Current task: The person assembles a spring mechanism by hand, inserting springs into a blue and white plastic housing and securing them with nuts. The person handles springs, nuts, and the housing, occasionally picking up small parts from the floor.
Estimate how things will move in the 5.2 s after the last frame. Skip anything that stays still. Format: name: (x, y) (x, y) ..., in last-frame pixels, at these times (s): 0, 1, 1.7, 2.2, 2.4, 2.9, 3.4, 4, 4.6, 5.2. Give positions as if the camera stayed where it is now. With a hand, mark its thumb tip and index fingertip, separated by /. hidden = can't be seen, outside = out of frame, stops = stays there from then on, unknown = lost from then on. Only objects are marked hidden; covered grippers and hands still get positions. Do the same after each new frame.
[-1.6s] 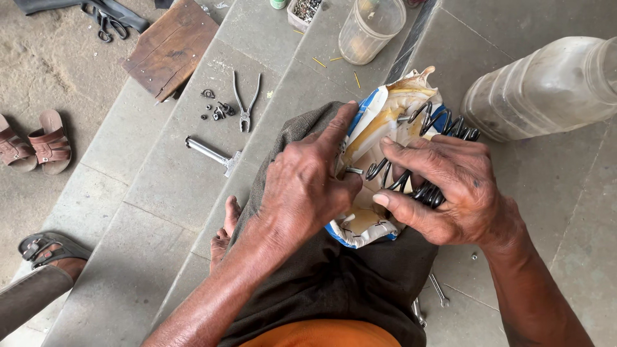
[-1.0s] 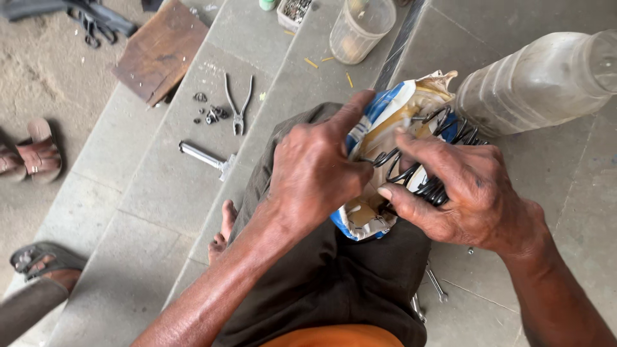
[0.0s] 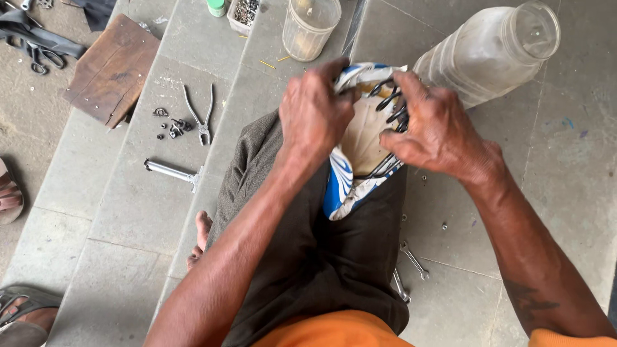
blue and white bicycle saddle: (364, 140) (425, 149) (430, 149) (402, 140) (409, 152) (382, 128) (364, 125) (387, 146) (358, 183) (396, 203)
black saddle frame with coil springs: (395, 120) (451, 170) (463, 174) (433, 173) (453, 171) (420, 134) (382, 110) (416, 141) (396, 210) (396, 236)
left hand: (353, 92)/(346, 62) (427, 146)/(416, 84) (470, 118)/(461, 73) (450, 95)/(445, 76) (453, 108)/(439, 76) (411, 50)/(398, 43) (353, 67)/(349, 79) (350, 103)/(349, 75) (358, 106)/(364, 108) (403, 181)/(404, 148)
right hand: (379, 139)/(391, 86) (430, 186)/(467, 149) (451, 169)/(483, 151) (499, 165)/(478, 148) (449, 169)/(494, 133) (497, 147)/(493, 121) (463, 141)/(446, 129) (390, 192)/(448, 158) (402, 196)/(430, 174) (406, 219)/(432, 196)

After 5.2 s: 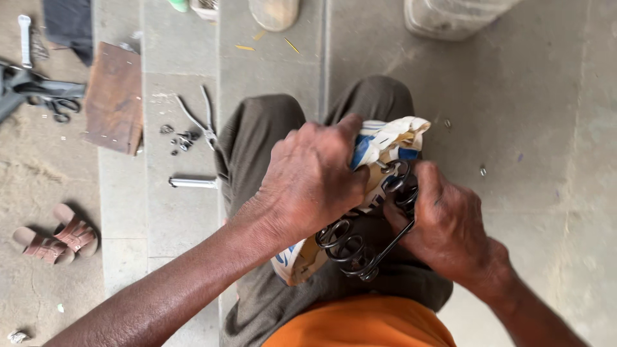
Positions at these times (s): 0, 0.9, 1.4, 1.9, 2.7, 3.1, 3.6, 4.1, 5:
blue and white bicycle saddle: (357, 198) (330, 186) (304, 202) (322, 182) (296, 152) (302, 127) (293, 137) (279, 167) (349, 210)
black saddle frame with coil springs: (376, 227) (363, 197) (334, 214) (338, 156) (346, 148) (337, 146) (331, 147) (328, 198) (334, 200)
left hand: (359, 170)/(354, 126) (348, 150)/(335, 100) (270, 221)/(246, 191) (271, 106)/(263, 86) (301, 162)/(231, 74) (318, 129)/(267, 32) (301, 100)/(276, 28) (285, 145)/(313, 51) (379, 153)/(372, 125)
right hand: (386, 201)/(409, 169) (389, 193)/(398, 129) (302, 227)/(309, 176) (323, 157)/(326, 102) (315, 138)/(357, 82) (334, 144)/(343, 107) (326, 144)/(342, 107) (389, 184)/(368, 168) (454, 192)/(431, 155)

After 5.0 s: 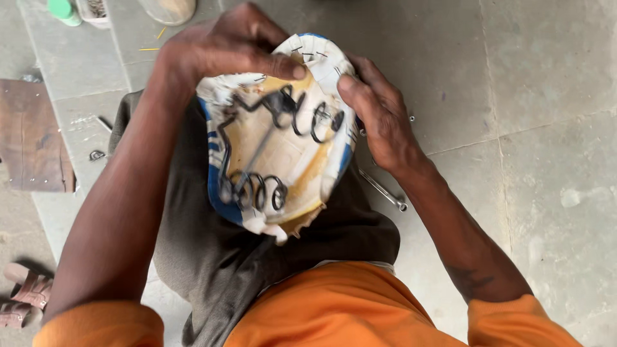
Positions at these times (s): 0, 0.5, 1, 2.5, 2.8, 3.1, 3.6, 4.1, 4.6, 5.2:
blue and white bicycle saddle: (280, 145) (266, 153) (277, 159) (241, 169) (239, 174) (223, 182) (245, 177) (249, 174) (259, 167) (258, 175)
black saddle frame with coil springs: (270, 145) (251, 153) (263, 153) (231, 162) (233, 166) (237, 159) (246, 160) (251, 148) (258, 135) (258, 156)
left hand: (294, 83)/(287, 65) (200, 77)/(274, 82) (302, 116)/(281, 121) (218, 99)/(226, 117) (225, 107)/(229, 126) (209, 102)/(205, 89) (227, 101)/(214, 87) (242, 79)/(238, 98) (262, 74)/(255, 80) (266, 96)/(263, 119)
right hand: (351, 84)/(333, 66) (329, 94)/(319, 69) (320, 99)/(314, 73) (252, 89)/(230, 65) (224, 82)/(208, 64) (202, 65)/(172, 81) (234, 64)/(226, 78) (261, 71)/(269, 85) (284, 63)/(269, 70) (267, 75)/(263, 90)

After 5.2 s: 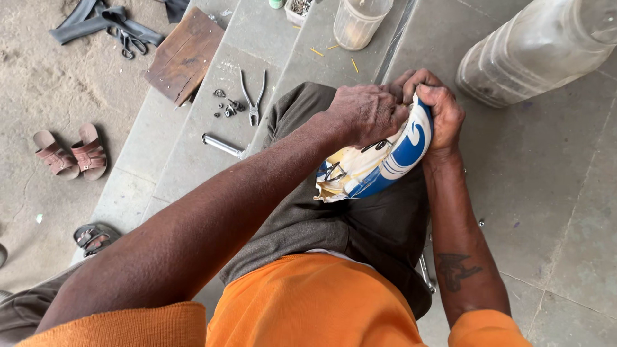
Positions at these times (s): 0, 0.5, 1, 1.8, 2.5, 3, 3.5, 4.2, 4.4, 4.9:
blue and white bicycle saddle: (376, 159) (384, 155) (393, 138) (390, 151) (369, 192) (348, 195) (365, 216) stops
black saddle frame with coil springs: (357, 149) (368, 138) (373, 109) (362, 105) (385, 191) (390, 176) (407, 167) (394, 157) (405, 151) (420, 166)
left hand: (403, 109)/(380, 124) (360, 54)/(391, 98) (373, 118)/(353, 86) (374, 53)/(349, 85) (399, 87)/(376, 89) (409, 140)/(397, 143) (426, 104)/(417, 138) (400, 105)/(404, 144) (402, 108)/(403, 143) (424, 103)/(416, 146)
right hand: (428, 93)/(412, 102) (441, 96)/(417, 94) (421, 60)/(418, 78) (402, 36)/(426, 55) (433, 157)/(427, 158) (443, 111)/(424, 133) (473, 66)/(432, 118) (484, 55)/(417, 106) (505, 62)/(419, 103) (611, 77)/(545, 85)

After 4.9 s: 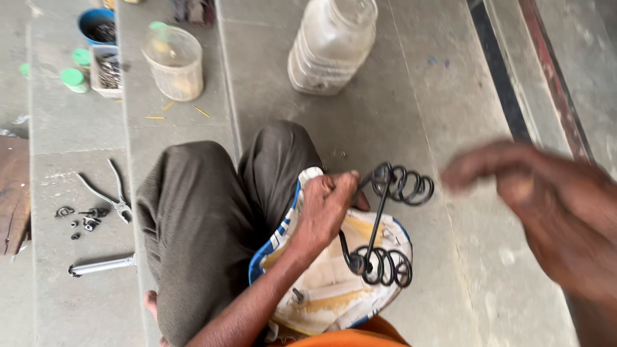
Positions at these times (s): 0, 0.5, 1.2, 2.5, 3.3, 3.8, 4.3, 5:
black saddle frame with coil springs: (378, 222) (401, 192) (390, 183) (393, 194) (394, 183) (386, 166) (411, 187) (402, 192)
left hand: (351, 176)/(361, 205) (364, 149)/(370, 192) (372, 151)/(359, 183) (381, 149)/(347, 184) (371, 147)/(349, 183) (365, 128)/(344, 169) (396, 150)/(371, 190) (384, 152)/(353, 188)
right hand: (502, 177)/(452, 169) (416, 198)/(402, 207) (394, 153)/(371, 200) (392, 123)/(392, 151) (417, 124)/(388, 153) (460, 137)/(432, 147) (412, 190)/(399, 227) (476, 154)/(460, 147)

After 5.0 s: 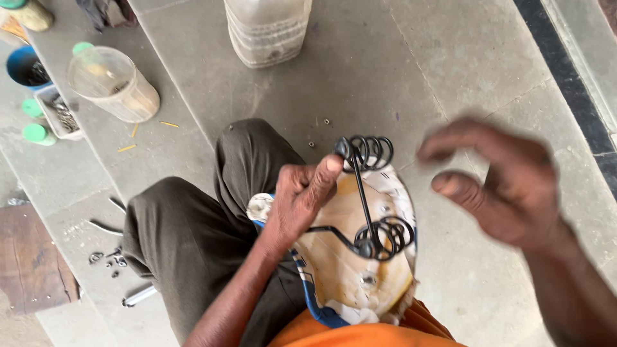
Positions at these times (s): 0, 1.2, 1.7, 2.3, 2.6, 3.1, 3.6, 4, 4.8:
blue and white bicycle saddle: (347, 251) (313, 218) (318, 215) (313, 240) (311, 243) (308, 243) (304, 240) (277, 235) (288, 225)
black saddle frame with coil springs: (364, 200) (314, 209) (327, 207) (318, 217) (311, 222) (312, 228) (315, 226) (310, 219) (302, 219)
left hand: (333, 163)/(313, 202) (256, 179)/(226, 144) (296, 197)/(294, 155) (300, 205)/(296, 140) (301, 209)/(310, 153) (306, 209)/(312, 151) (300, 214)/(309, 149) (264, 222)/(263, 196) (331, 269)/(272, 225)
right hand: (428, 173)/(415, 149) (317, 161)/(303, 165) (324, 154)/(309, 165) (309, 128)/(308, 163) (322, 135)/(310, 167) (329, 144)/(319, 174) (326, 154)/(320, 174) (318, 164)/(310, 163) (326, 166)/(316, 167)

